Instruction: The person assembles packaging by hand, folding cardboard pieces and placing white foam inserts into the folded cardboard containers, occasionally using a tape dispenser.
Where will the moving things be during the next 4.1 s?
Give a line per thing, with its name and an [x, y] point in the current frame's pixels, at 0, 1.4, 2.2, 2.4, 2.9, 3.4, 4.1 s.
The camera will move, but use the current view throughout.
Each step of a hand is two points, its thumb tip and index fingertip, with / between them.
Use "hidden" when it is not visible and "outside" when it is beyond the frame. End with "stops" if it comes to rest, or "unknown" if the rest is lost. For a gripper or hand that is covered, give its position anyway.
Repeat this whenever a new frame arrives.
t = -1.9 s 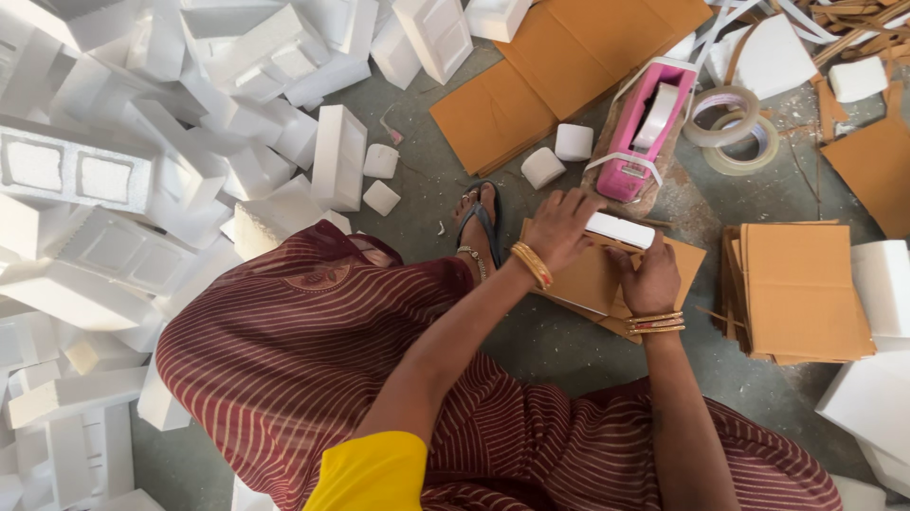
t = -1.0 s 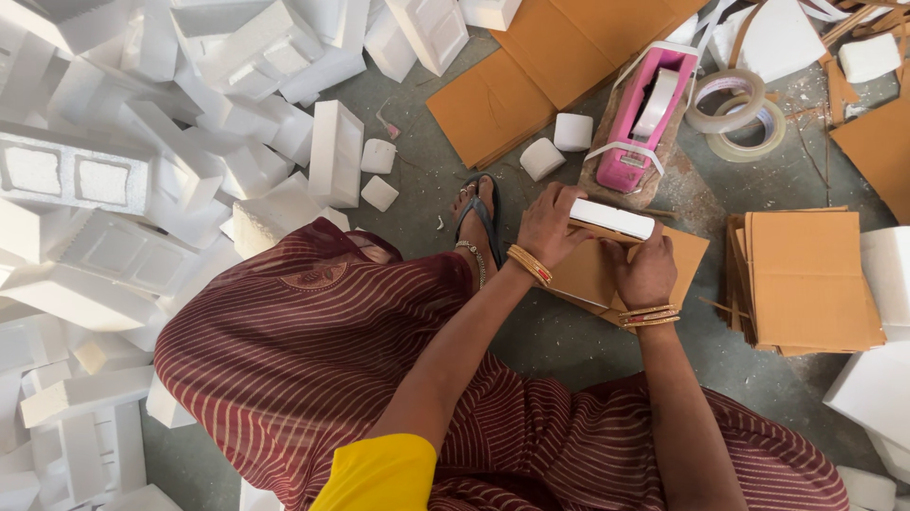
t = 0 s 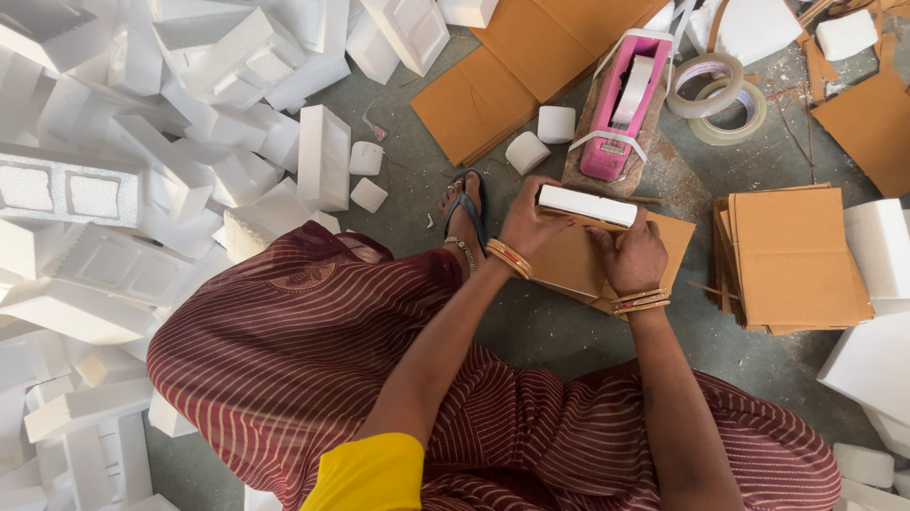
left hand: [574, 222]/[557, 187] [566, 217]/[568, 192] [565, 229]/[565, 201] [563, 226]/[561, 203] stops
right hand: [589, 229]/[628, 215] [589, 233]/[620, 214] [636, 157]/[635, 158] [609, 135]/[615, 149] [582, 253]/[583, 253] [597, 249]/[627, 233] [602, 184]/[632, 153]

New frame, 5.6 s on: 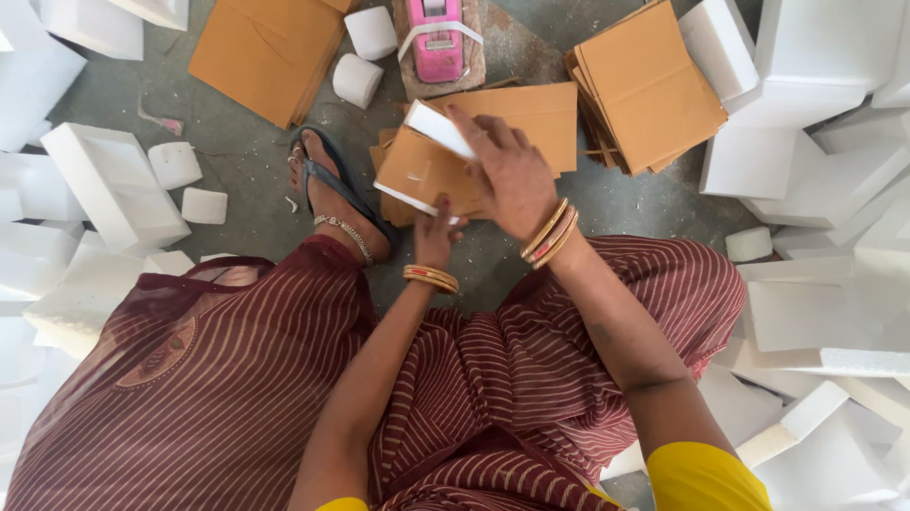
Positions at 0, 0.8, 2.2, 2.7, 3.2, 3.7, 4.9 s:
white foam corner piece with brown cardboard lining: [431, 159] [452, 159] [451, 152] [453, 159] [454, 154] [457, 182] [448, 144]
left hand: [443, 205]/[445, 200] [449, 159]/[432, 99] [443, 153]/[426, 110] [438, 159]/[426, 125] [441, 156]/[428, 117] [434, 166]/[431, 146] [427, 155]/[403, 102]
right hand: [474, 172]/[459, 106] [471, 151]/[438, 69] [464, 145]/[495, 142] [493, 101]/[496, 61] [441, 71]/[462, 22] [454, 144]/[472, 70] [460, 142]/[462, 104]

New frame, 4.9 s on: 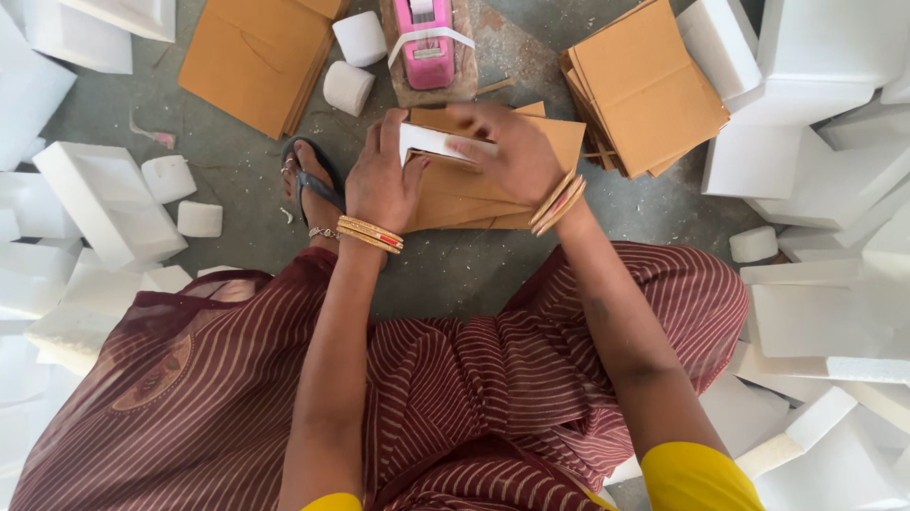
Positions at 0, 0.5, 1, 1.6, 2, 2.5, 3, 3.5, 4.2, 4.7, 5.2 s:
white foam corner piece with brown cardboard lining: [444, 146] [446, 137] [452, 124] [448, 137] [448, 136] [453, 130] [460, 124] [462, 141] [437, 186] [427, 165] [433, 157]
left hand: [424, 157]/[398, 107] [430, 153]/[398, 114] [428, 125]/[410, 82] [422, 148]/[413, 108] [421, 153]/[407, 115] [423, 155]/[409, 118] [432, 143]/[420, 103] [431, 157]/[419, 119] [409, 199]/[383, 171] [400, 214]/[387, 192] [397, 223]/[367, 172]
right hand: [455, 144]/[457, 106] [429, 42]/[440, 46] [461, 152]/[465, 149] [461, 149]/[487, 142] [498, 137]/[500, 129] [440, 70]/[450, 24] [448, 64]/[453, 16] [460, 92]/[464, 39] [505, 140]/[507, 109] [471, 174]/[480, 131] [471, 177]/[484, 115]

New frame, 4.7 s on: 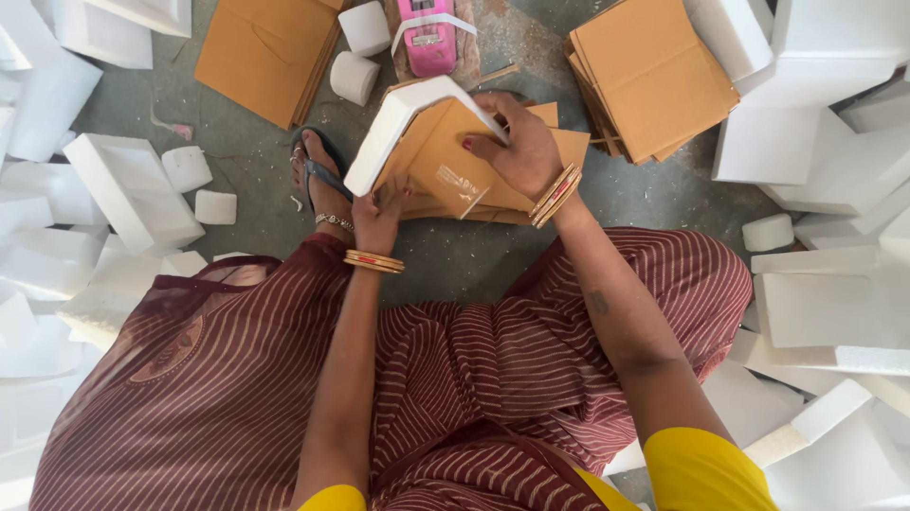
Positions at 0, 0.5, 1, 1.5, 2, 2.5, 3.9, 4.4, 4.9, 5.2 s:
white foam corner piece with brown cardboard lining: [427, 139] [431, 129] [442, 124] [426, 145] [440, 161] [440, 159] [460, 196] hidden hidden hidden
left hand: [404, 191]/[392, 170] [399, 198]/[369, 147] [446, 151]/[413, 69] [407, 135]/[379, 102] [406, 152]/[406, 138] [404, 152]/[400, 133] [411, 179]/[408, 138] [401, 166]/[398, 146] [379, 162]/[378, 147] [368, 164]/[367, 150]
right hand: [466, 144]/[475, 100] [467, 147]/[476, 82] [464, 152]/[471, 79] [477, 161]/[497, 57] [478, 137]/[491, 73] [475, 138]/[490, 68] [508, 180]/[509, 125] outside [737, 44]/[809, 2] [740, 69]/[793, 40]

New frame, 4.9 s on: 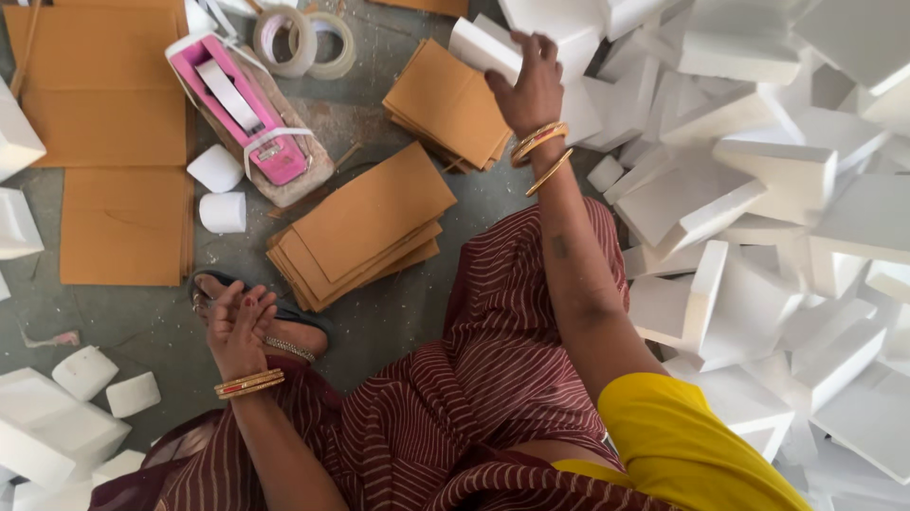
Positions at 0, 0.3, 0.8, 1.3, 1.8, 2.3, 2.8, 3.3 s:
white foam corner piece: [486, 50] [496, 57] [459, 95] [405, 151] [374, 213] [374, 221] [371, 221] [417, 155]
flat brown cardboard sheet: [374, 210] [374, 210] [374, 210] [374, 210] [374, 210] [333, 263] [306, 272] [237, 262]
left hand: [248, 298]/[241, 284] [236, 307]/[230, 293] [235, 316]/[227, 302] [296, 289]/[268, 281] [332, 272]/[287, 263] [327, 267]/[310, 268] [285, 297]/[243, 273] [200, 315]/[179, 302]
right hand: [491, 74]/[520, 29] [509, 87]/[532, 52] unknown

